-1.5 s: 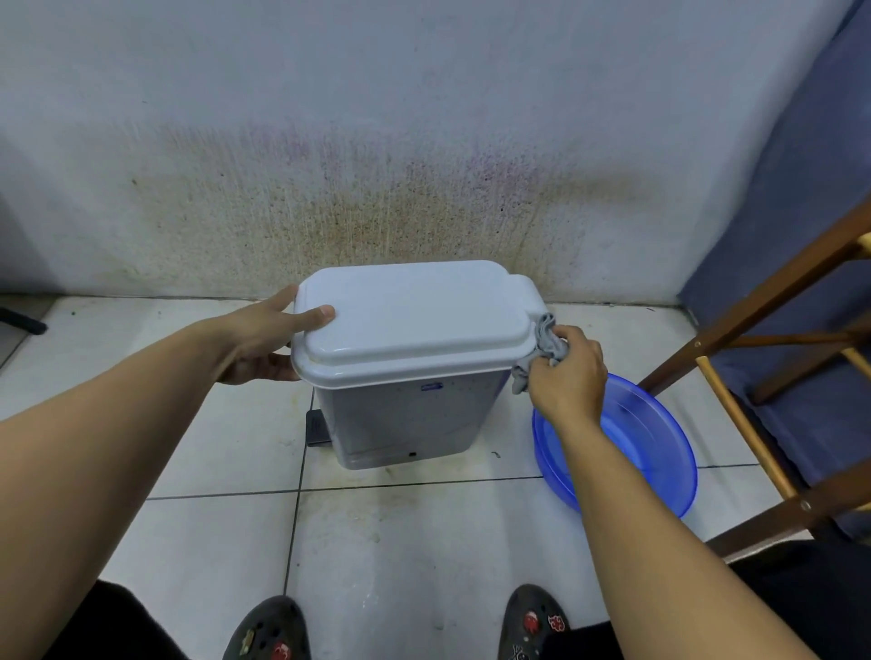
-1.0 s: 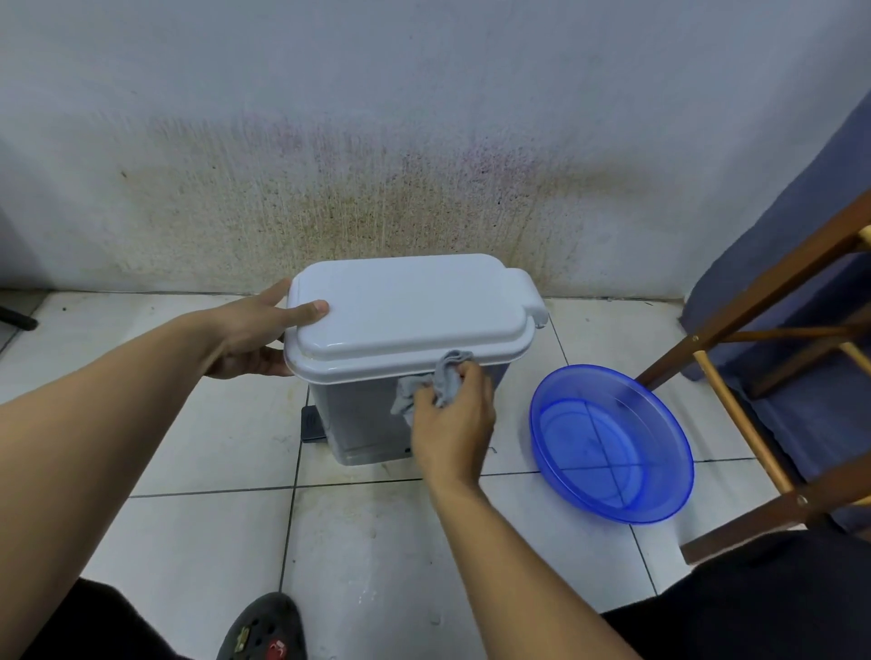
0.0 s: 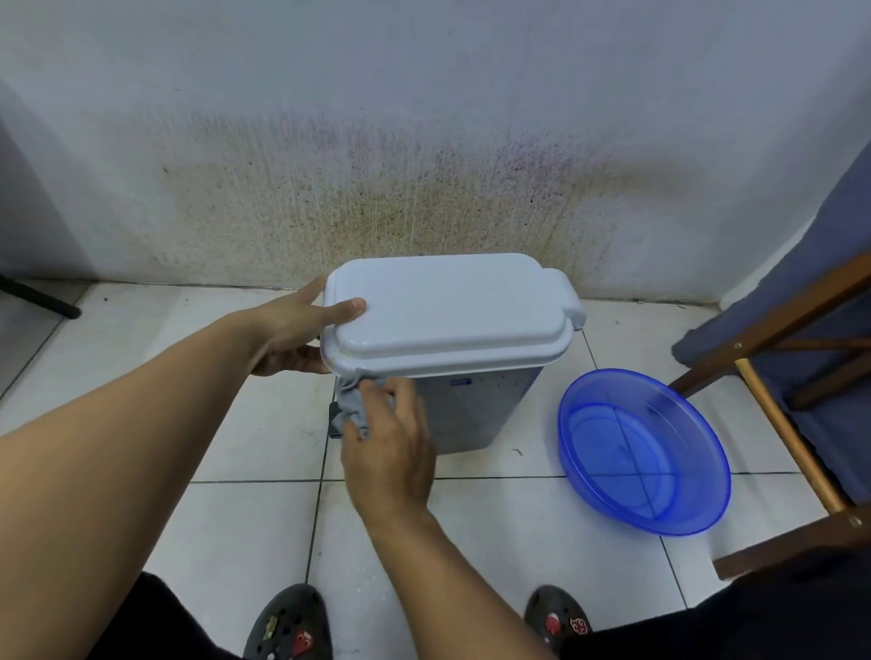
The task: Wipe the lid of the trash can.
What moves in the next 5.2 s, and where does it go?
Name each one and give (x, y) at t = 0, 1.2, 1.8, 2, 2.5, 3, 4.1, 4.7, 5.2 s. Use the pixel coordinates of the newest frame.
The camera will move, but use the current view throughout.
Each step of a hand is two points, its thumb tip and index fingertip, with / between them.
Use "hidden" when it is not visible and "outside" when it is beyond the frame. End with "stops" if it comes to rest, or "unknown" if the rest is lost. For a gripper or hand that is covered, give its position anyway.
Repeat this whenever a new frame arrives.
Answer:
gray pedal trash can with white lid: (444, 348) (441, 349) (441, 348) (442, 348) (415, 340) (423, 348) (420, 353) (421, 343) (424, 323)
gray cleaning cloth: (352, 404) (487, 368) (488, 385) (467, 375) (492, 333) (501, 338) (480, 394) (371, 405) (384, 339)
left hand: (368, 303)/(357, 287) (366, 301)/(353, 285) (373, 302)/(338, 245) (372, 295)/(356, 259) (367, 300)/(345, 334) (383, 317)/(372, 320) (381, 314)/(375, 313) (380, 307)/(378, 313) (382, 304)/(387, 311)
right hand: (343, 424)/(353, 391) (488, 369)/(506, 341) (492, 386)/(513, 347) (474, 375)/(497, 327) (499, 339)/(483, 294) (511, 352)/(491, 299) (510, 425)/(488, 409) (396, 442)/(366, 377) (387, 406)/(378, 331)

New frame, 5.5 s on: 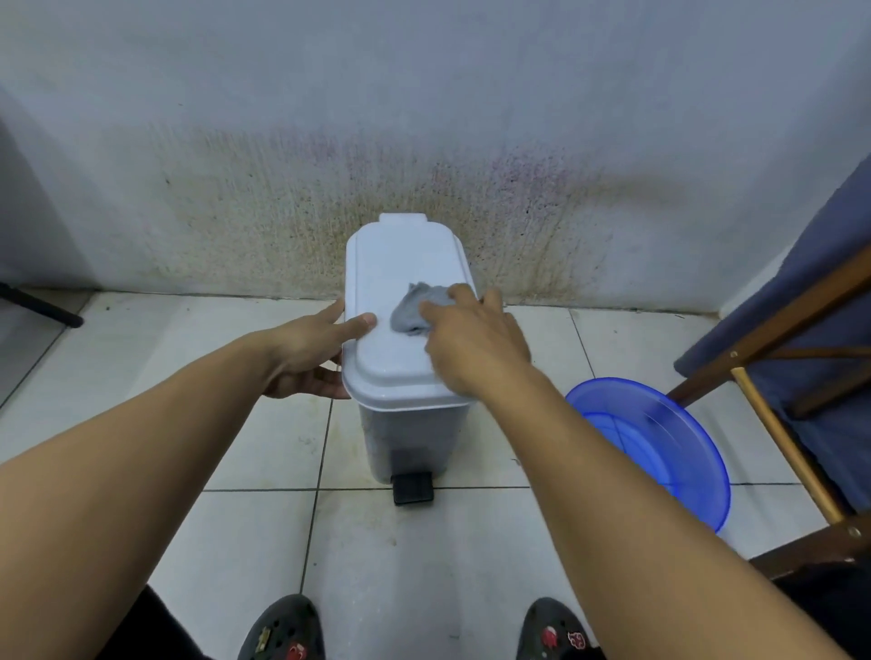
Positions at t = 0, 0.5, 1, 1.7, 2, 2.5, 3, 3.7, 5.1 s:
gray pedal trash can with white lid: (406, 350) (422, 350) (418, 350) (421, 352) (419, 353) (425, 352) (424, 354) (422, 351) (421, 361)
gray cleaning cloth: (416, 306) (535, 322) (497, 321) (501, 348) (458, 355) (522, 338) (496, 392) (333, 463) (494, 345)
left hand: (375, 315)/(374, 308) (374, 289)/(374, 311) (364, 272)/(368, 299) (370, 273)/(373, 301) (369, 277)/(371, 304) (368, 271)/(371, 299) (386, 309)/(361, 323) (394, 320)/(370, 328) (389, 317)/(383, 330)
right hand: (446, 340)/(423, 307) (557, 315)/(531, 298) (519, 349)/(486, 321) (526, 388)/(490, 327) (488, 405)/(449, 340) (539, 369)/(526, 311) (513, 397)/(512, 371) (354, 426)/(357, 412) (520, 365)/(506, 325)

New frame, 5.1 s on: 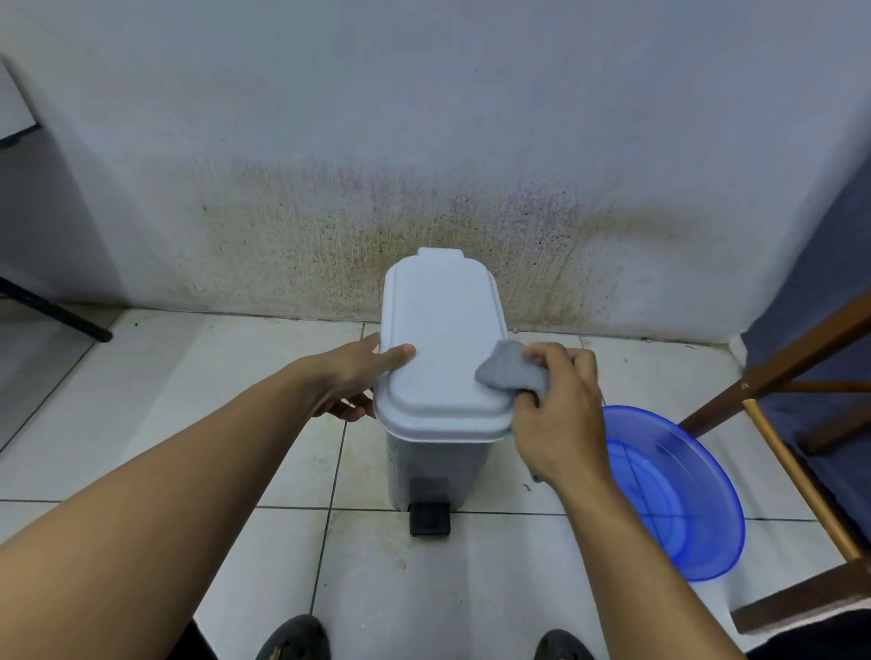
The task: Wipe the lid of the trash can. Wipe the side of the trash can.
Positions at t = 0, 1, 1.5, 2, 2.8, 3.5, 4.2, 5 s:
gray pedal trash can with white lid: (440, 384) (443, 389) (455, 359) (453, 357) (452, 384) (442, 370) (436, 372) (435, 373)
gray cleaning cloth: (512, 370) (440, 353) (393, 330) (382, 355) (548, 365) (524, 334) (501, 348) (440, 333)
left hand: (411, 341)/(404, 353) (418, 375)/(364, 395) (378, 338)/(374, 342) (344, 327)/(356, 324) (350, 316)/(369, 351) (383, 269)/(370, 284) (370, 269)/(360, 284) (373, 270)/(362, 281)
right hand: (537, 390)/(523, 352) (474, 375)/(457, 334) (396, 366)/(383, 333) (376, 329)/(367, 295) (560, 323)/(570, 306) (559, 306)/(587, 289) (535, 344)/(536, 318) (451, 358)/(455, 319)

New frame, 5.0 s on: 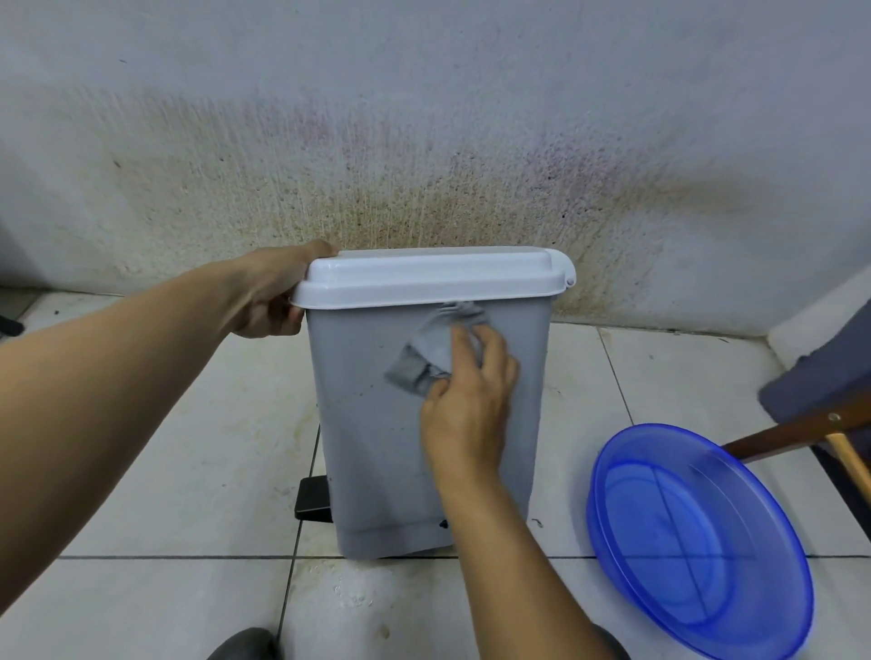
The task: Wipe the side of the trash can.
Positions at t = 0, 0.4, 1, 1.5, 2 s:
gray pedal trash can with white lid: (427, 397) (441, 397) (449, 394) stops
gray cleaning cloth: (434, 348) (489, 346) (343, 369) (344, 352) (343, 508)
left hand: (340, 255)/(326, 271) (354, 255)/(338, 272) (355, 249)/(342, 275) (355, 251)/(346, 276) (353, 261)/(337, 275)
right hand: (449, 383)/(455, 329) (493, 380)/(521, 329) (356, 412)/(337, 358) (365, 394)/(345, 333) (359, 548)/(338, 488)

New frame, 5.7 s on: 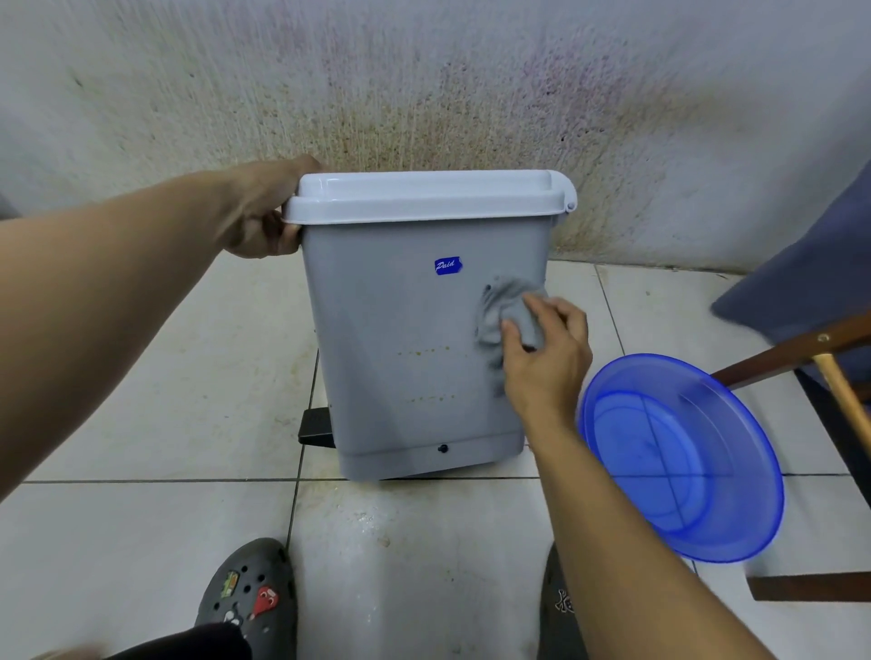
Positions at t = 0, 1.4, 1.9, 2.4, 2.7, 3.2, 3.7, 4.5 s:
gray cleaning cloth: (505, 313) (431, 432) (400, 291) (401, 438) (464, 285) (395, 269) (381, 304) (357, 395)
right hand: (510, 326)/(526, 300) (457, 450)/(433, 413) (439, 311)/(407, 266) (423, 461)/(392, 426) (476, 304)/(490, 266) (427, 289)/(420, 241) (406, 328)/(405, 280) (381, 415)/(367, 379)

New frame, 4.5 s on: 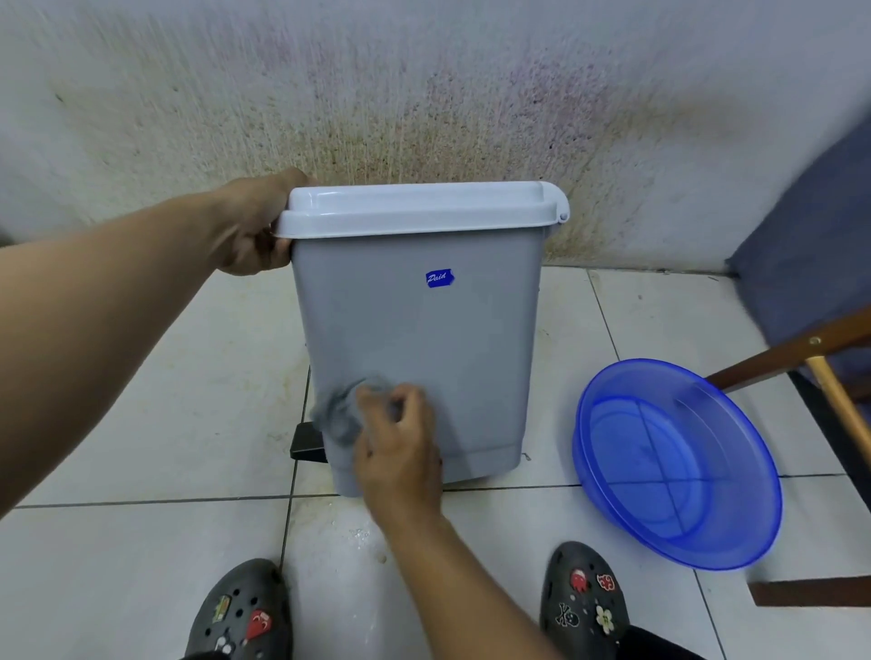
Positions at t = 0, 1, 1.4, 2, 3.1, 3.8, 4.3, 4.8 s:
gray pedal trash can with white lid: (418, 333) (423, 332) (423, 334) (431, 332) (432, 332) (441, 354) (443, 377) (447, 390)
gray cleaning cloth: (348, 411) (530, 362) (462, 287) (289, 343) (490, 482) (535, 398) (492, 412) (508, 421)
left hand: (317, 192)/(309, 206) (326, 183)/(320, 196) (318, 186)/(312, 201) (323, 186)/(319, 204) (323, 191)/(314, 203) (312, 216)/(333, 217) (327, 336)/(293, 295) (285, 320)/(303, 330)
right hand: (374, 430)/(358, 394) (548, 364)/(557, 356) (473, 300)/(480, 262) (336, 359)/(309, 324) (502, 514)/(493, 476) (545, 391)/(580, 398) (492, 399)/(516, 377) (501, 423)/(500, 395)

